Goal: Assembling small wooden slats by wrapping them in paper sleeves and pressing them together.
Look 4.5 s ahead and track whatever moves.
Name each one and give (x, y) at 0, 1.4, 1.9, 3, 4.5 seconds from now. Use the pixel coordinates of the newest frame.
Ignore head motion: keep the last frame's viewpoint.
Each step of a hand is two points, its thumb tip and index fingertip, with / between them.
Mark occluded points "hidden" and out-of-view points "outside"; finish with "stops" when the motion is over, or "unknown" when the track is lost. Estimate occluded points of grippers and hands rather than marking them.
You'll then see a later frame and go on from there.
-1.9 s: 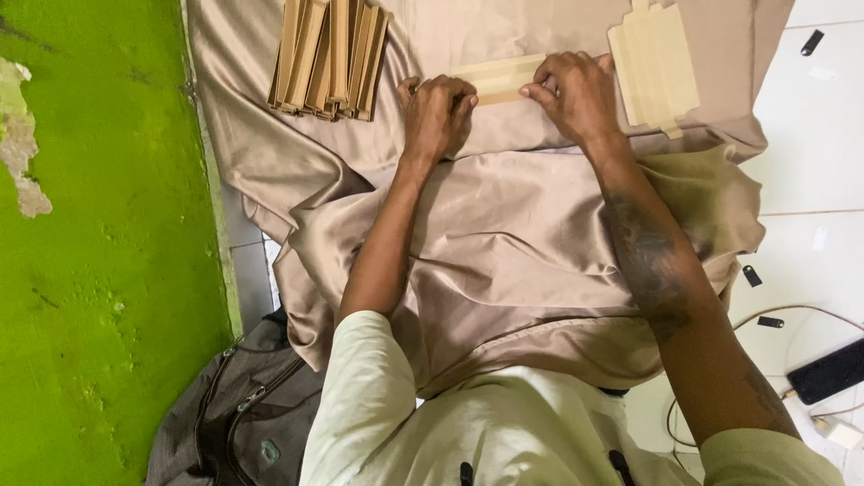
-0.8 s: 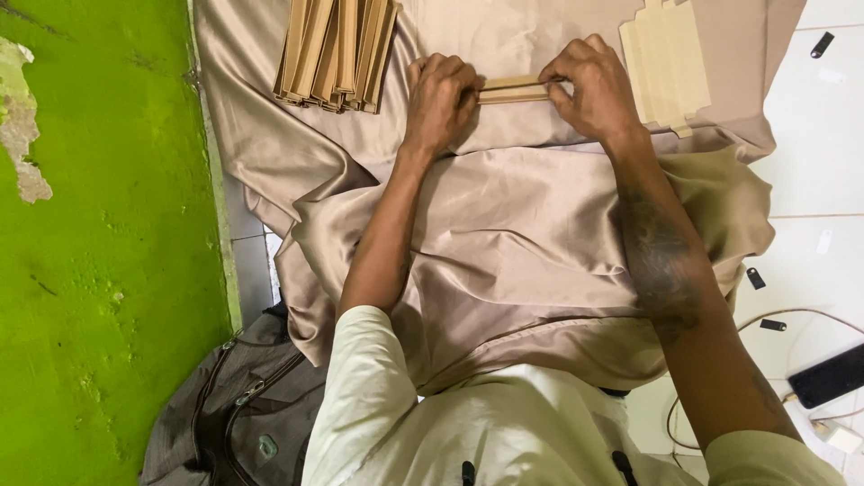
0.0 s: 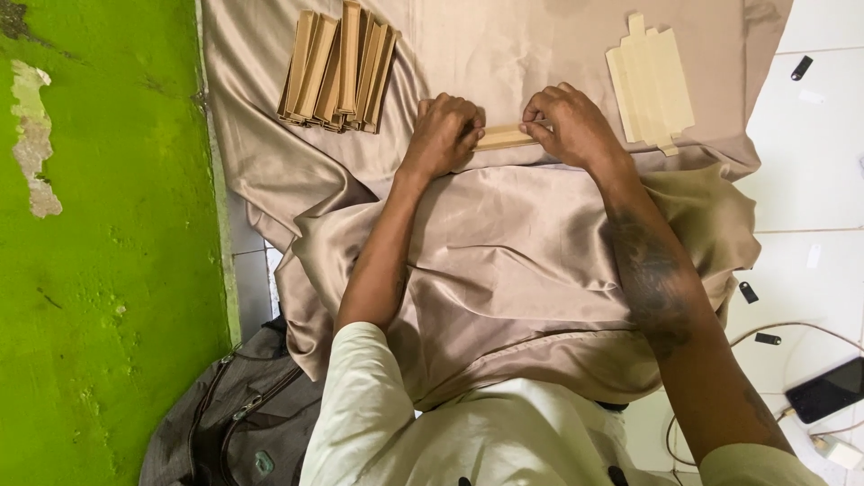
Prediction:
folded brown cardboard sleeve: (502, 136) (512, 122) (512, 108) (510, 108) (502, 126)
left hand: (479, 131)/(476, 133) (496, 131)/(492, 126) (479, 117)/(481, 112) (483, 109)/(469, 120) (480, 115)/(481, 111)
right hand: (523, 128)/(530, 126) (530, 124)/(537, 114) (539, 112)/(544, 100) (543, 107)/(540, 104) (531, 121)/(534, 118)

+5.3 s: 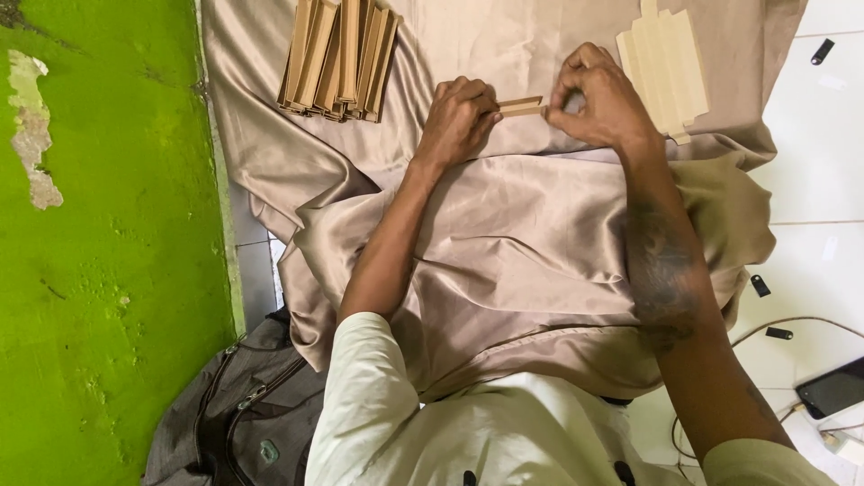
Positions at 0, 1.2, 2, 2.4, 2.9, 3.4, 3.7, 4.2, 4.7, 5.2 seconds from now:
left hand: (502, 117)/(496, 111) (487, 107)/(492, 101) (509, 120)/(504, 106) (508, 106)/(507, 103) (521, 114)/(531, 102) (483, 88)/(448, 61) (503, 110)/(493, 77) (503, 104)/(507, 93) (503, 104)/(508, 96) (504, 104)/(503, 102)
right hand: (549, 113)/(557, 114) (533, 102)/(538, 87) (546, 79)/(550, 88) (539, 81)/(536, 90) (550, 102)/(554, 79) (510, 126)/(509, 96) (539, 106)/(529, 74) (539, 97)/(542, 86) (556, 86)/(559, 58) (555, 92)/(565, 93)

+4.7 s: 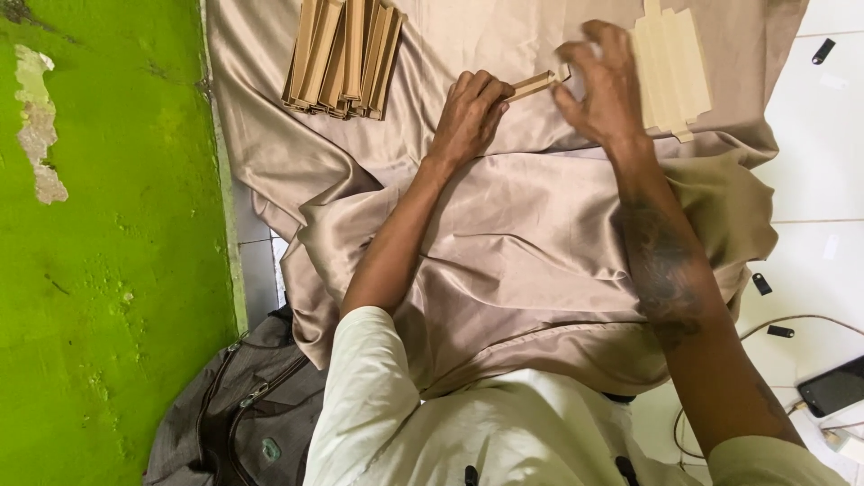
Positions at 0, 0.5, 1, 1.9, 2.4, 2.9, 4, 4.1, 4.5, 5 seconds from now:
folded brown cardboard sleeve: (513, 92) (513, 92) (513, 89) (514, 94) (524, 108) (525, 112) (335, 40) (336, 40) (336, 44) (336, 49)
tan die-cut cardboard sleeve blank: (666, 70) (666, 70) (666, 70) (666, 70) (666, 70) (666, 70) (666, 70) (666, 70) (660, 66) (546, 96)
left hand: (506, 101)/(511, 93) (506, 101)/(506, 99) (507, 104)/(512, 91) (509, 104)/(516, 87) (520, 119)/(528, 92) (523, 120)/(530, 100) (348, 61)/(312, 37) (353, 66)/(312, 39) (375, 44)/(347, 27) (499, 96)/(464, 32)
right hand: (558, 83)/(562, 55) (558, 89)/(567, 90) (551, 88)/(555, 65) (556, 74)/(555, 52) (549, 101)/(571, 64) (566, 94)/(558, 71) (641, 35)/outside (645, 51)/(694, 13) (647, 75)/(688, 48) (556, 78)/(557, 49)

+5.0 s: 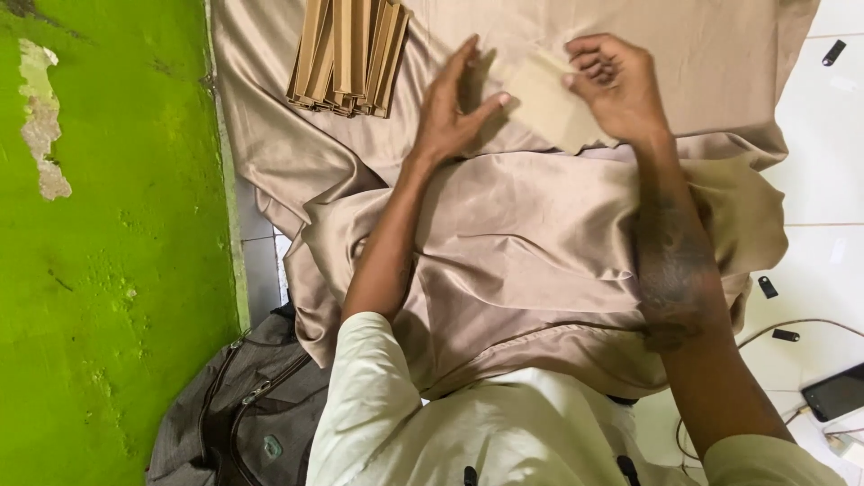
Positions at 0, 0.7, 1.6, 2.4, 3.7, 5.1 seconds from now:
tan die-cut cardboard sleeve blank: (553, 97) (488, 37) (515, 97) (516, 96) (513, 84) (512, 80)
left hand: (506, 97)/(472, 33) (449, 66)/(446, 81) (474, 102)/(490, 87) (485, 98)/(479, 93) (491, 114)/(484, 91) (488, 119)/(482, 108)
right hand: (564, 80)/(566, 50) (607, 51)/(613, 49) (564, 105)/(539, 94) (549, 86)/(548, 85) (536, 119)/(539, 84) (543, 103)/(547, 100)

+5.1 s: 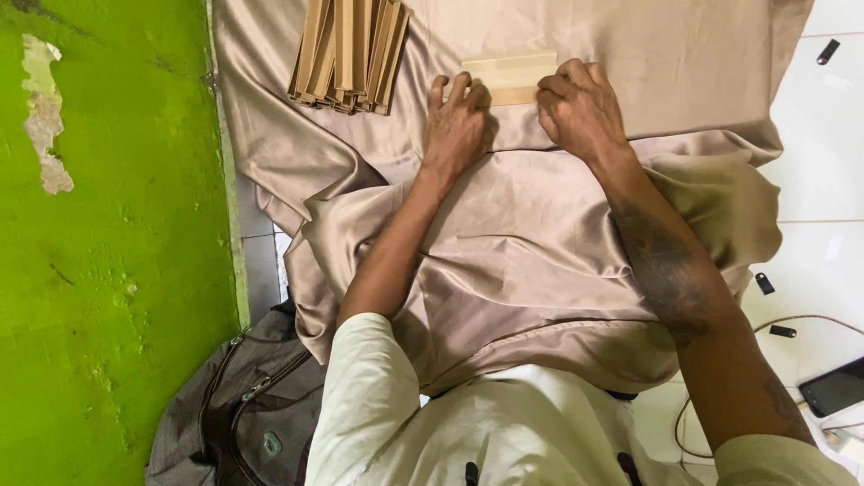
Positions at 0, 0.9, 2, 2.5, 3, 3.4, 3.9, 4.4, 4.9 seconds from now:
tan die-cut cardboard sleeve blank: (510, 78) (509, 82) (513, 106) (512, 99) (515, 100) (508, 91) (507, 78) (515, 80) (508, 99)
left hand: (486, 117)/(480, 106) (459, 129)/(456, 128) (484, 108)/(489, 108) (503, 112)/(508, 107) (486, 127)/(465, 133) (503, 107)/(497, 97) (483, 125)/(492, 87) (484, 112)/(470, 90) (470, 109)/(488, 97)
right hand: (540, 101)/(544, 98) (560, 114)/(553, 93) (542, 101)/(541, 90) (526, 123)/(524, 110) (563, 109)/(546, 102) (534, 99)/(516, 90) (533, 117)/(521, 84) (546, 100)/(540, 71) (543, 103)/(531, 97)

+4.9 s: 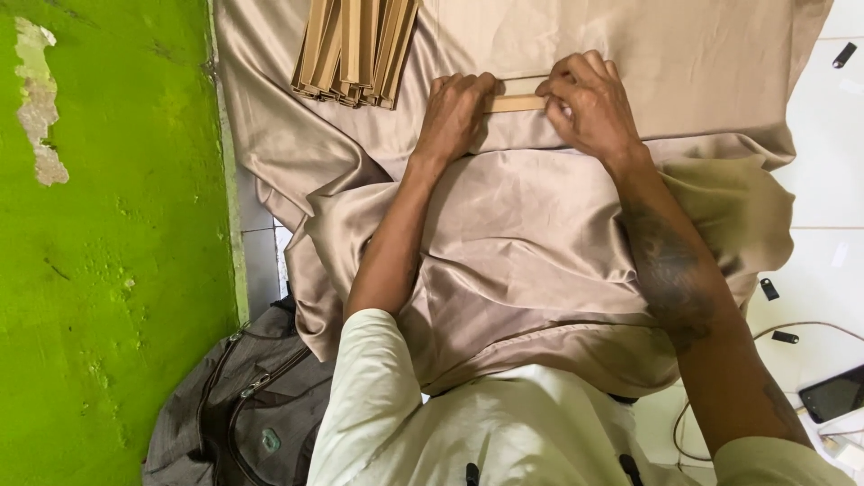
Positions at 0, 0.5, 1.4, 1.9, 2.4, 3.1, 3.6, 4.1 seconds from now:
tan die-cut cardboard sleeve blank: (518, 94) (520, 86) (528, 77) (508, 71) (527, 98) (526, 88) (527, 91) (531, 84)
left hand: (479, 103)/(498, 92) (491, 91)/(495, 100) (481, 115)/(477, 94) (526, 104)/(495, 73) (493, 110)/(510, 91) (502, 99)/(500, 98) (495, 87)/(496, 80) (506, 108)/(508, 94)
right hand: (554, 100)/(542, 93) (546, 88)/(548, 90) (575, 111)/(566, 84) (524, 142)/(522, 121) (543, 107)/(544, 94) (535, 109)/(530, 89) (542, 94)/(564, 84) (530, 125)/(519, 89)

